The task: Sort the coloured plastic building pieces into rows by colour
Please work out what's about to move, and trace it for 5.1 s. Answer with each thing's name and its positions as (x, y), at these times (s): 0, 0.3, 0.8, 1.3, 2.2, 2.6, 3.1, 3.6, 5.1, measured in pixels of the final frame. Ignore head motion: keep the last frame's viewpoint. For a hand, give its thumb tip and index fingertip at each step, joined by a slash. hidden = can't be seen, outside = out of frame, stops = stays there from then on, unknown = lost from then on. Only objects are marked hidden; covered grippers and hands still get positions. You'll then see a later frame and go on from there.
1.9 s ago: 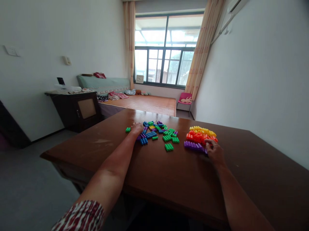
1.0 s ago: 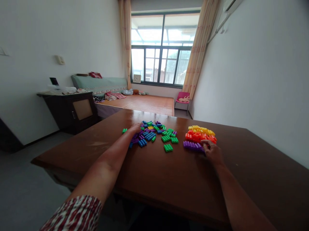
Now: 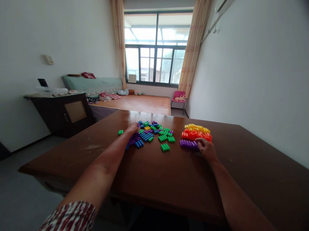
purple building piece: (138, 126) (166, 129) (187, 141) (204, 138) (203, 147) stops
purple building piece: hidden hidden hidden (137, 136) (137, 136) (137, 136) (137, 136) (135, 136) (212, 146)
left hand: (140, 128)/(139, 127) (165, 133)/(167, 129) (186, 145)/(186, 140) (179, 140)/(180, 136) (180, 149)/(185, 144) (183, 147)/(188, 142) (179, 140)/(183, 135) (142, 130)/(141, 126) (178, 149)/(183, 148)
right hand: (198, 142)/(195, 141) (195, 140)/(193, 138) (191, 141)/(188, 139) (206, 137)/(206, 137) (202, 153)/(202, 146) (202, 150)/(202, 143) (201, 146)/(203, 144) (207, 141)/(206, 139) (211, 143)/(214, 145)

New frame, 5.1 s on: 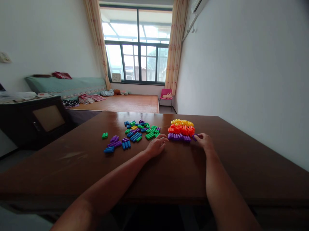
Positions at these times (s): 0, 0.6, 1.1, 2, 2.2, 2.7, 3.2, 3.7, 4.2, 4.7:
purple building piece: (115, 139) (115, 139) (115, 140) (171, 138) (193, 131) (194, 137) (193, 140) stops
purple building piece: (116, 144) (116, 144) (116, 144) (116, 144) (116, 144) (116, 144) (116, 144) (118, 144) (156, 134) (169, 144)
left hand: (164, 145)/(169, 143) (154, 141)/(157, 140) (118, 142)/(117, 138) (173, 144)/(171, 136) (165, 142)/(167, 138) (164, 142)/(167, 140) (155, 143)/(158, 139) (118, 149)/(120, 143) (157, 142)/(159, 135) (167, 148)/(169, 143)
right hand: (194, 135)/(197, 137) (197, 133)/(197, 134) (195, 133)/(195, 132) (174, 137)/(171, 137) (194, 129)/(194, 129) (194, 133)/(195, 136) (197, 132)/(196, 132) (195, 133)/(194, 132) (180, 135)/(178, 134) (173, 145)/(172, 144)

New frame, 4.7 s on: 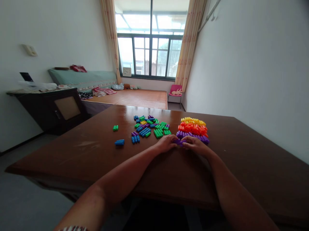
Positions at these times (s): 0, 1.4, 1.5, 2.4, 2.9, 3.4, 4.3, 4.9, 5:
purple building piece: hidden hidden hidden hidden hidden (129, 131) (132, 130) (183, 140) (184, 139)
left hand: (176, 146)/(178, 141) (176, 145)/(180, 143) (177, 145)/(181, 143) (141, 128)/(141, 126) (143, 129)/(142, 127) (128, 127)/(127, 129) (131, 134)/(131, 130) (186, 147)/(187, 138) (184, 146)/(186, 136)
right hand: (183, 144)/(182, 142) (184, 147)/(184, 143) (184, 146)/(185, 143) (186, 139)/(185, 141) (185, 140)/(184, 142) (185, 140)/(185, 142) (185, 141)/(185, 142) (186, 138)/(184, 135) (187, 139)/(187, 138)

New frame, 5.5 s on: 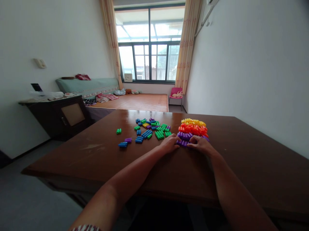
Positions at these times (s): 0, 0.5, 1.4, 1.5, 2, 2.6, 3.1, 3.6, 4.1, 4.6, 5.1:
purple building piece: hidden hidden hidden hidden (150, 128) (153, 123) (180, 149) (188, 138) (192, 142) (194, 143) (191, 141)
narrow green building piece: (149, 136) (149, 136) (149, 136) (149, 136) (152, 140) (155, 147) (159, 150) (146, 142) stops
left hand: (179, 147)/(181, 142) (179, 146)/(180, 141) (144, 130)/(148, 127) (146, 129)/(150, 126) (149, 133)/(150, 128) (155, 128)/(154, 124) (180, 155)/(183, 147) (187, 144)/(189, 136) (182, 143)/(184, 137) (180, 141)/(183, 140) (171, 128)/(172, 128)
right hand: (188, 144)/(191, 143) (188, 139)/(190, 139) (187, 138)/(187, 139) (187, 138)/(186, 139) (187, 138)/(186, 139) (186, 138)/(186, 139) (190, 133)/(191, 138) (192, 139)/(193, 139) (194, 143)/(197, 143) (197, 146)/(195, 143) (190, 134)/(191, 136)

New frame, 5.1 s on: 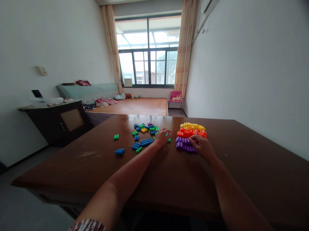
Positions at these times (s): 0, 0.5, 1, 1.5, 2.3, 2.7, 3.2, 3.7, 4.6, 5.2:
long blue building piece: (146, 142) (146, 142) hidden hidden (172, 140) (173, 150) (146, 141) stops
purple building piece: hidden hidden hidden hidden hidden (164, 135) (179, 141) (199, 148) hidden hidden
left hand: (170, 133)/(171, 132) (155, 134)/(155, 133) (169, 132)/(169, 132) (165, 136)/(167, 134) (168, 142)/(167, 138) (164, 134)/(163, 133) (174, 146)/(176, 140) (170, 147)/(173, 147) (164, 144)/(167, 146) (161, 135)/(160, 133)
right hand: (189, 139)/(190, 141) (187, 141)/(188, 142) (187, 141)/(187, 142) (186, 142)/(186, 143) (179, 143)/(178, 139) (173, 151)/(172, 147) (183, 144)/(184, 142) (199, 148)/(203, 151) (167, 131)/(167, 132) (160, 132)/(164, 131)

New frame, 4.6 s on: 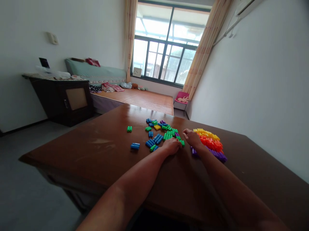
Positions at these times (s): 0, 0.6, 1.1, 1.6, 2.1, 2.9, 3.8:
small purple building piece: (177, 135) (180, 131) (214, 131) (224, 163) hidden hidden (221, 163)
small purple building piece: (163, 122) (163, 122) (163, 122) (163, 122) (163, 122) (163, 123) (226, 159)
left hand: (179, 147)/(182, 149) (177, 137)/(176, 134) (182, 143)/(180, 140) (180, 142)/(179, 141) (174, 140)/(179, 140) (180, 146)/(180, 142) (177, 143)/(179, 139)
right hand: (183, 134)/(183, 134) (177, 133)/(180, 132) (213, 133)/(212, 131) (222, 161)/(226, 164) (210, 147)/(209, 149) (161, 123)/(161, 122) (224, 157)/(225, 157)

